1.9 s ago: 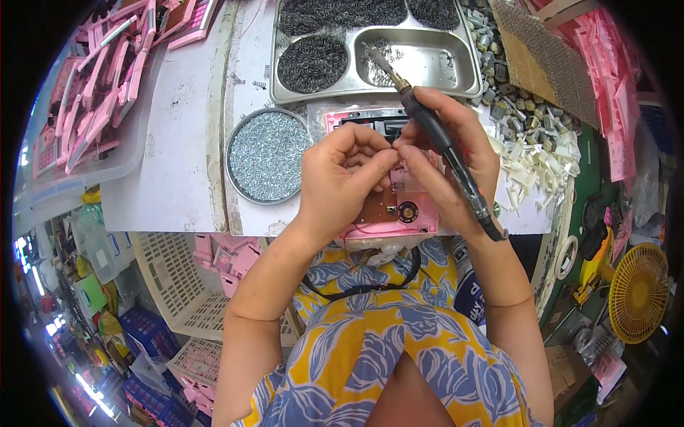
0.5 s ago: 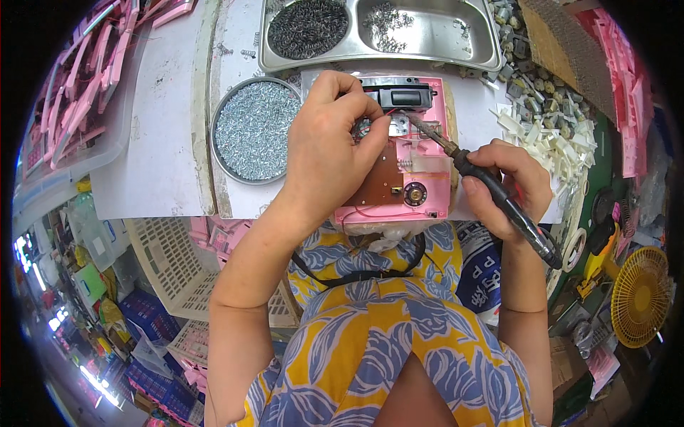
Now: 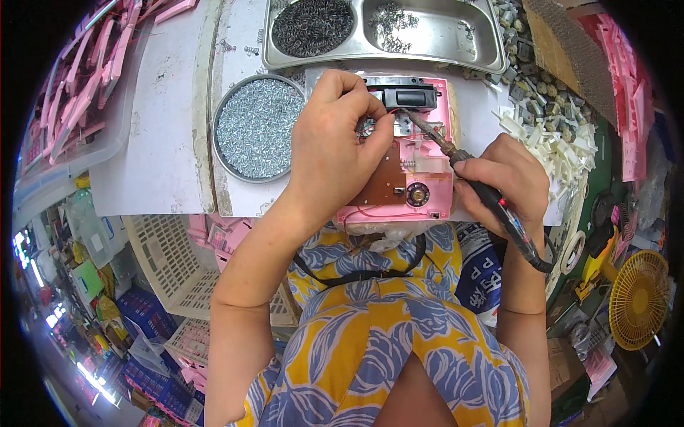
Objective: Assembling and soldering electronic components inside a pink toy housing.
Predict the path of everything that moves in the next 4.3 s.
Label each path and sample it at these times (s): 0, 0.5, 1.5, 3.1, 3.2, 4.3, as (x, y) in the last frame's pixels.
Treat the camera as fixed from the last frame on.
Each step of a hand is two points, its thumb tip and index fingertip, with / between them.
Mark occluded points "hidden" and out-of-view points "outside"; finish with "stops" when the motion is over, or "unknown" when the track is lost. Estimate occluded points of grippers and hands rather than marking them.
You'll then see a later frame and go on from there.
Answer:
black soldering iron: (483, 189) (489, 183) (506, 189) (532, 191) (533, 192) (507, 236)
left hand: (385, 120)/(375, 116) (386, 119)/(376, 115) (387, 115)/(377, 113) (411, 182)/(415, 175) (413, 182)/(416, 175) (419, 186)/(416, 178)
right hand: (459, 178)/(464, 160) (466, 176)/(466, 158) (487, 189)/(498, 165) (521, 196)/(538, 176) (521, 197)/(536, 176) (488, 241)/(495, 220)

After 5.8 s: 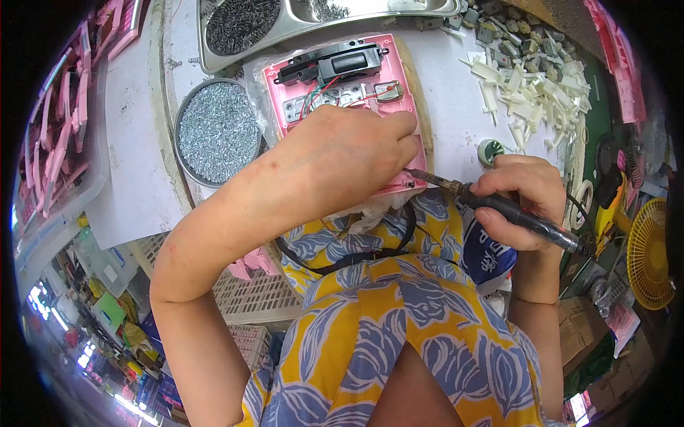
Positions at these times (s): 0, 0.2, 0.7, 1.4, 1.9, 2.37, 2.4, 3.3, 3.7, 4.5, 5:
black soldering iron: (497, 205) (496, 206) (498, 205) (628, 223) hidden hidden hidden hidden hidden hidden hidden
left hand: (380, 165)/(390, 151) (381, 168)/(392, 152) (384, 166)/(392, 155) (370, 163)/(373, 152) (368, 165)/(387, 157) (349, 143)/(356, 124) (354, 142)/(363, 123) (346, 113)/(348, 88) (351, 163)/(362, 110) (345, 183)/(378, 119) (354, 148)/(359, 9)
right hand: (478, 214)/(479, 189) (474, 214)/(476, 189) (475, 214)/(477, 189) (630, 214)/(633, 209) (633, 188)/(627, 182) (398, 182)/(401, 147) (398, 179)/(401, 144) (395, 92)/(404, 84) outside unknown

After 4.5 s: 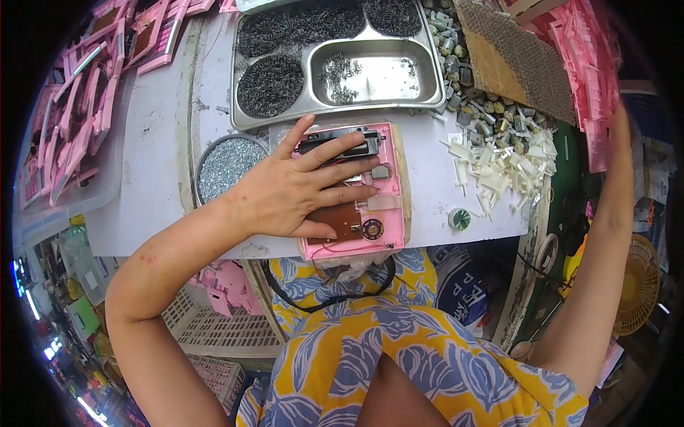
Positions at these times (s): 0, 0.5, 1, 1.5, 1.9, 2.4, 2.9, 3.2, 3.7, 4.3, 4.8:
pink plastic back cover: hidden (612, 122) (355, 182) (344, 187) stops
gray electric screwdriver: hidden hidden hidden hidden hidden outside (548, 243) (529, 291) (532, 261) (509, 301) (542, 290)
left hand: (338, 239)/(370, 189) (358, 227)/(369, 118) (333, 193)/(285, 130) (322, 223)/(294, 184) (258, 196)/(251, 176) (243, 165)/(234, 171) (333, 241)/(332, 232) (352, 251)/(346, 244) (354, 245)/(337, 246) (369, 227)/(359, 221) (389, 255)/(386, 246)
right hand: (610, 101)/(615, 93) (616, 176)/(632, 169) (405, 227)/(425, 169) (391, 221)/(387, 173) (413, 193)/(403, 148) outside (464, 331)/(453, 179) (428, 394)/(450, 288) (424, 322)/(445, 237) (408, 289)/(421, 285) (472, 341)/(485, 275)

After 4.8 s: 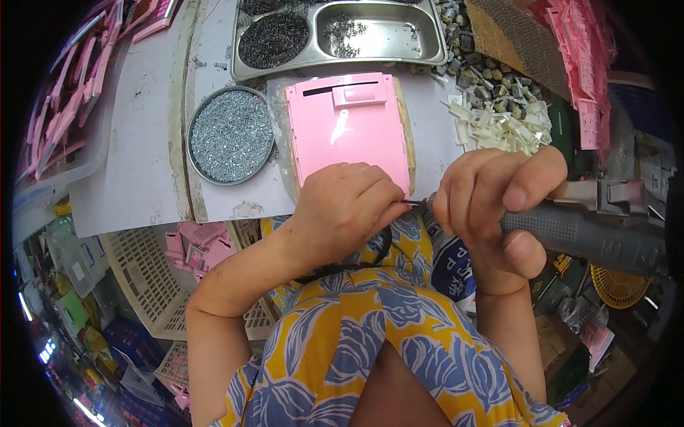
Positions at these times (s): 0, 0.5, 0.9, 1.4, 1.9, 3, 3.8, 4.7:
gray electric screwdriver: (561, 228) (572, 192) (526, 125) (575, 145) (519, 30) (226, 30) outside (196, 32)
left hand: (394, 209)/(393, 197) (393, 175)/(378, 172) (381, 167)/(361, 165) (386, 175)/(385, 164) (240, 140)/(232, 131) (325, 171)/(309, 168) (308, 181)/(292, 179) (300, 158)/(291, 149)
right hand: (518, 262)/(519, 190) (515, 199)/(519, 148) (421, 122)/(439, 100) (512, 184)/(502, 105) (434, 35)/(436, 12) (344, 144)/(348, 40) (294, 38)/(294, 1) (247, 58)/(230, 13)

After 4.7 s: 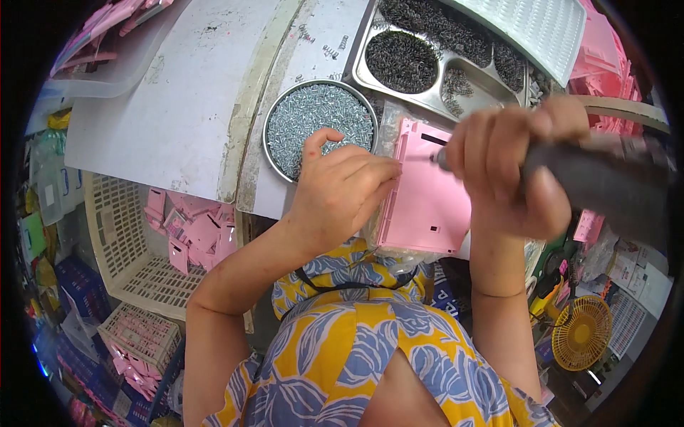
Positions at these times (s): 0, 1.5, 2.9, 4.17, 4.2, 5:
pink toy housing with circuit board and motor: (430, 190) (430, 190) (156, 247) hidden hidden hidden
pink plastic back cover: (430, 188) (430, 188) (156, 247) hidden hidden hidden
gray electric screwdriver: (577, 179) (553, 277) (654, 142) stops
pink toy housing with circuit board and loose wires: hidden hidden hidden (330, 106) (373, 149) (433, 191)
left hand: (388, 188)/(388, 178) (383, 227)/(400, 213) (149, 266)/(150, 255) (252, 89)/(250, 67) (275, 111)/(271, 75) (386, 247)/(395, 239)
right hand: (540, 177)/(532, 109) (498, 296)/(499, 236) (583, 211)/(620, 191) (494, 142)/(402, 135) (496, 109)/(401, 99) (451, 198)/(470, 195)

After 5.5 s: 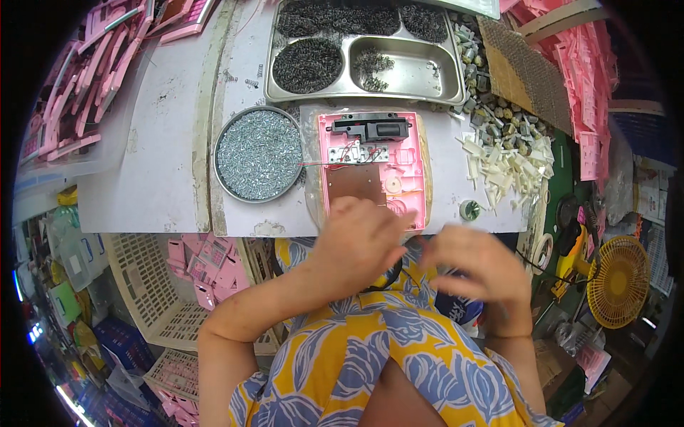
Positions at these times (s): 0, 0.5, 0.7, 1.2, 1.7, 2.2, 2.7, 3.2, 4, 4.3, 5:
small round black speaker: hidden hidden hidden hidden hidden hidden hidden (350, 110) (398, 209) (399, 211) (389, 211)
left hand: (396, 249)/(407, 227) (363, 248)/(362, 242) (332, 235)/(326, 236) (334, 267)/(336, 254) (344, 246)/(349, 232) (339, 245)/(339, 232) (340, 245)/(340, 231) (338, 246)/(339, 233) (335, 245)/(337, 230) (335, 247)/(338, 230) (382, 60)/(381, 54)
right hand: (433, 284)/(427, 263) (395, 251)/(387, 226) (388, 255)/(377, 229) (348, 244)/(353, 235) outside outside outside (359, 109)/(359, 64) (414, 214)/(419, 195) (403, 229)/(404, 215) (494, 139)/(496, 129)

